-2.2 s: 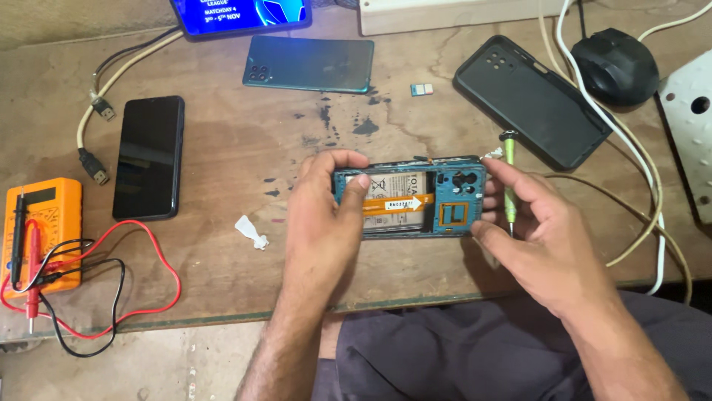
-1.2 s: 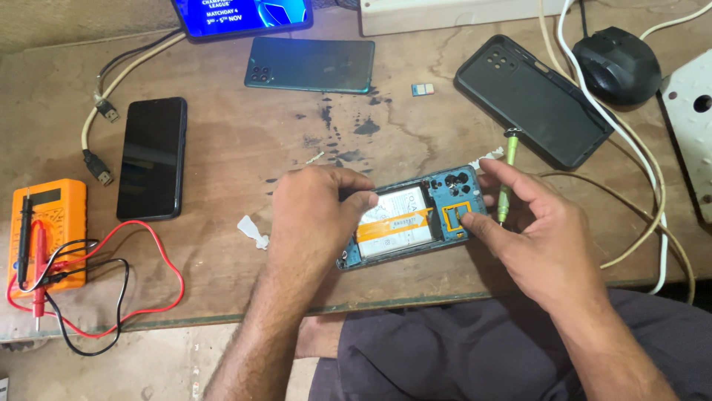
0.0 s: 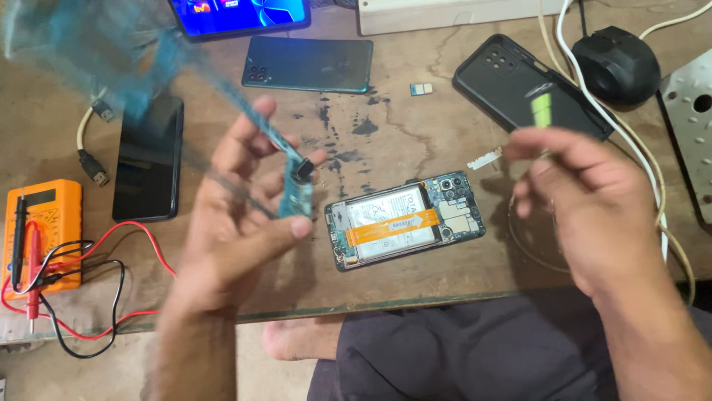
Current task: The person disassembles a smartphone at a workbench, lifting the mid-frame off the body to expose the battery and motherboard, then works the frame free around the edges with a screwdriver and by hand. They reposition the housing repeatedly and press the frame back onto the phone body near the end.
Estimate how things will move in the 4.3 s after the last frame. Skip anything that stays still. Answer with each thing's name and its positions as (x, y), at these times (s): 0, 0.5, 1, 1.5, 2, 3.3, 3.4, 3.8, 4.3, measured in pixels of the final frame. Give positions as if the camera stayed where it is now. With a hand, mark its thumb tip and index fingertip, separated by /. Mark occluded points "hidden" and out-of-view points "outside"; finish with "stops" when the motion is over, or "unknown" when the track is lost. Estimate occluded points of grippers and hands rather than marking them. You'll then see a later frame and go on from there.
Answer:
teal phone mid-frame: (178, 111) (255, 181) (345, 347) (350, 344) (337, 302) (401, 289) (401, 291) stops
green precision screwdriver: (543, 125) (474, 167) stops
small side button piece: hidden (427, 181) (418, 177) (410, 173) (402, 169) (429, 239) (430, 238) (408, 242) (401, 239)
left hand: (306, 226)/(268, 108) (362, 227)/(347, 164) (424, 363)/(402, 293) (409, 383)/(404, 288) (291, 344)/(367, 247) (392, 339)/(406, 242) (392, 336)/(410, 241) (412, 353)/(400, 242) (427, 356)/(394, 236)
right hand: (528, 161)/(511, 137) (454, 190)/(447, 172) (454, 198)/(451, 187) (445, 173)/(445, 166) (413, 158)/(411, 153) (462, 235)/(450, 224) (457, 235)/(444, 226) (430, 252)/(422, 242) (420, 259)/(416, 243)

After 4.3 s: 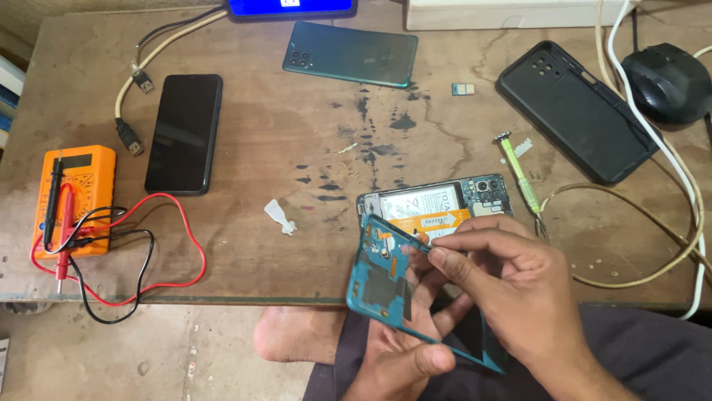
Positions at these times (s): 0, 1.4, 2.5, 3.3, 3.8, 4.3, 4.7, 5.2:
left hand: (446, 358)/(415, 236) (470, 367)/(415, 243) (461, 368)/(416, 245) (420, 264)/(360, 252) (421, 272)/(358, 251) (406, 266)/(408, 254) (400, 266)/(395, 262) (408, 262)/(412, 254)

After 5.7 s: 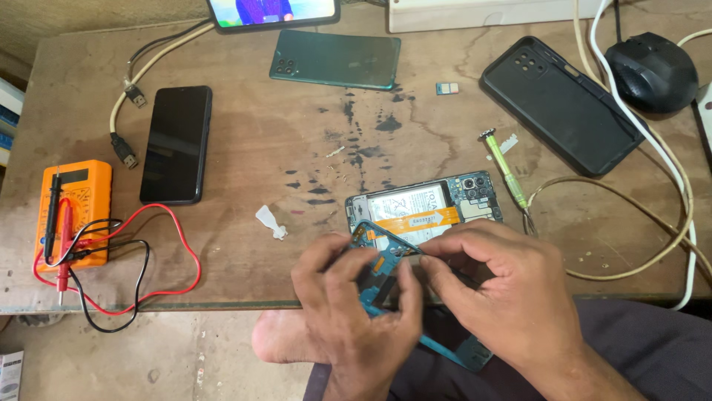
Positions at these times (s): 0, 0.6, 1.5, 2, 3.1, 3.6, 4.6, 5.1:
teal phone mid-frame: (414, 296) (398, 305) (410, 306) (425, 314) (422, 296) (435, 298) (441, 299) (434, 299)
small side button piece: (414, 253) (411, 259) hidden hidden hidden (435, 241) (436, 231) (423, 254)
left hand: (399, 265)/(362, 249) (388, 294)/(382, 253) (399, 348)/(368, 268) (429, 363)/(372, 243) (404, 338)/(361, 223) (428, 341)/(374, 230) (441, 345)/(382, 232) (437, 345)/(379, 231)
right hand: (428, 262)/(431, 244) (424, 270)/(424, 241) (417, 265)/(416, 252) (416, 275)/(417, 262) (441, 193)/(447, 191) (450, 244)/(437, 237) (450, 242)/(439, 226) (444, 266)/(435, 250)

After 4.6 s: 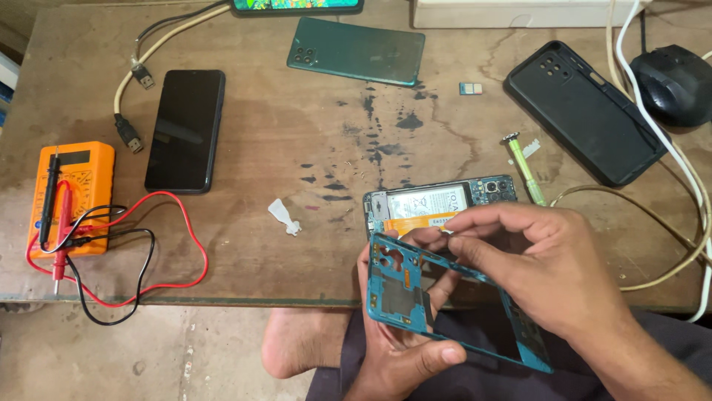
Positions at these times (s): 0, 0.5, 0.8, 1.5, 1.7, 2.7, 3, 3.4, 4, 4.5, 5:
small side button piece: (447, 233) (430, 256) (428, 256) (441, 237) (441, 236) (426, 257) (425, 258) (433, 248) (466, 221) (440, 242) (423, 254)
right hand: (461, 245)/(450, 228) (452, 269)/(443, 252) (441, 263)/(440, 253) (450, 248)/(431, 225) (452, 249)/(437, 230) (447, 264)/(437, 248) (445, 269)/(435, 250) (442, 264)/(432, 231) (481, 231)/(460, 216) (460, 247)/(444, 243) (436, 267)/(430, 251)

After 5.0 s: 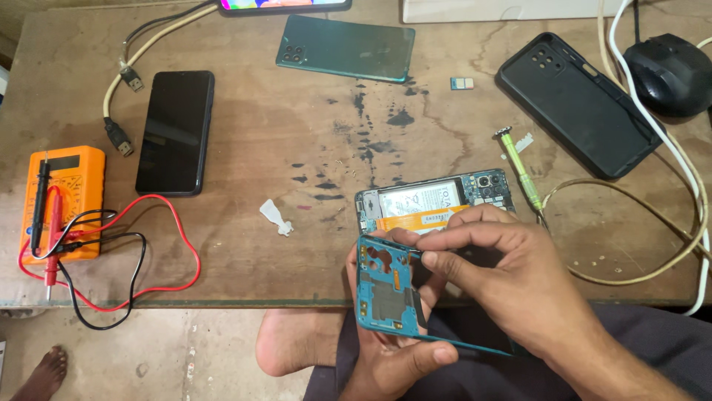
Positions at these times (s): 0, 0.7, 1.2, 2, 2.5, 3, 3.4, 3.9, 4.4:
teal phone mid-frame: (436, 296) (435, 298) (436, 298) (433, 299) (437, 301) (423, 303) stops
left hand: (447, 350)/(378, 234) (445, 348)/(381, 232) (444, 351)/(380, 232) (439, 346)/(374, 231) (441, 361)/(394, 231) (414, 332)/(369, 240) stops

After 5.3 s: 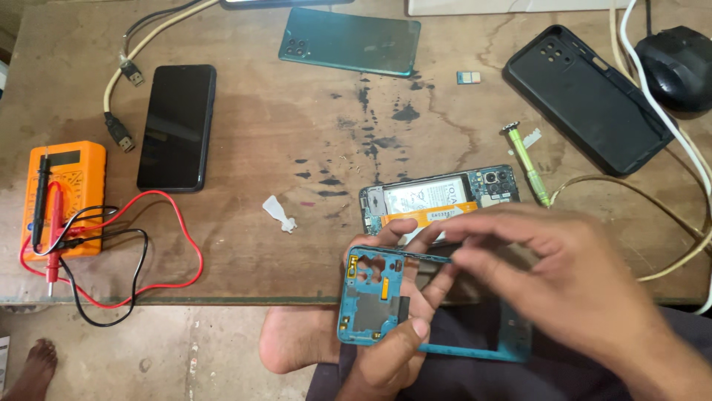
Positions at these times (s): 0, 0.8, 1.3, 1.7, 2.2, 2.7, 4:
teal phone mid-frame: (434, 303) (432, 307) (429, 299) (465, 240) (458, 206) (450, 224) (569, 140)
opened phone body with exposed battery: (439, 202) (439, 202) (439, 202) (439, 202) (439, 202) (439, 202) (459, 203)
left hand: (425, 323)/(377, 237) (349, 387)/(344, 236) (361, 389)/(344, 237) (335, 303)/(355, 215) (348, 230)/(356, 196) (364, 174)/(378, 152) (403, 164)/(374, 126)
right hand: (462, 260)/(449, 229) (555, 288)/(524, 245) (547, 311)/(518, 245) (574, 234)/(569, 202) (566, 216)/(563, 187) (529, 248)/(519, 226) (627, 185)/(604, 174)

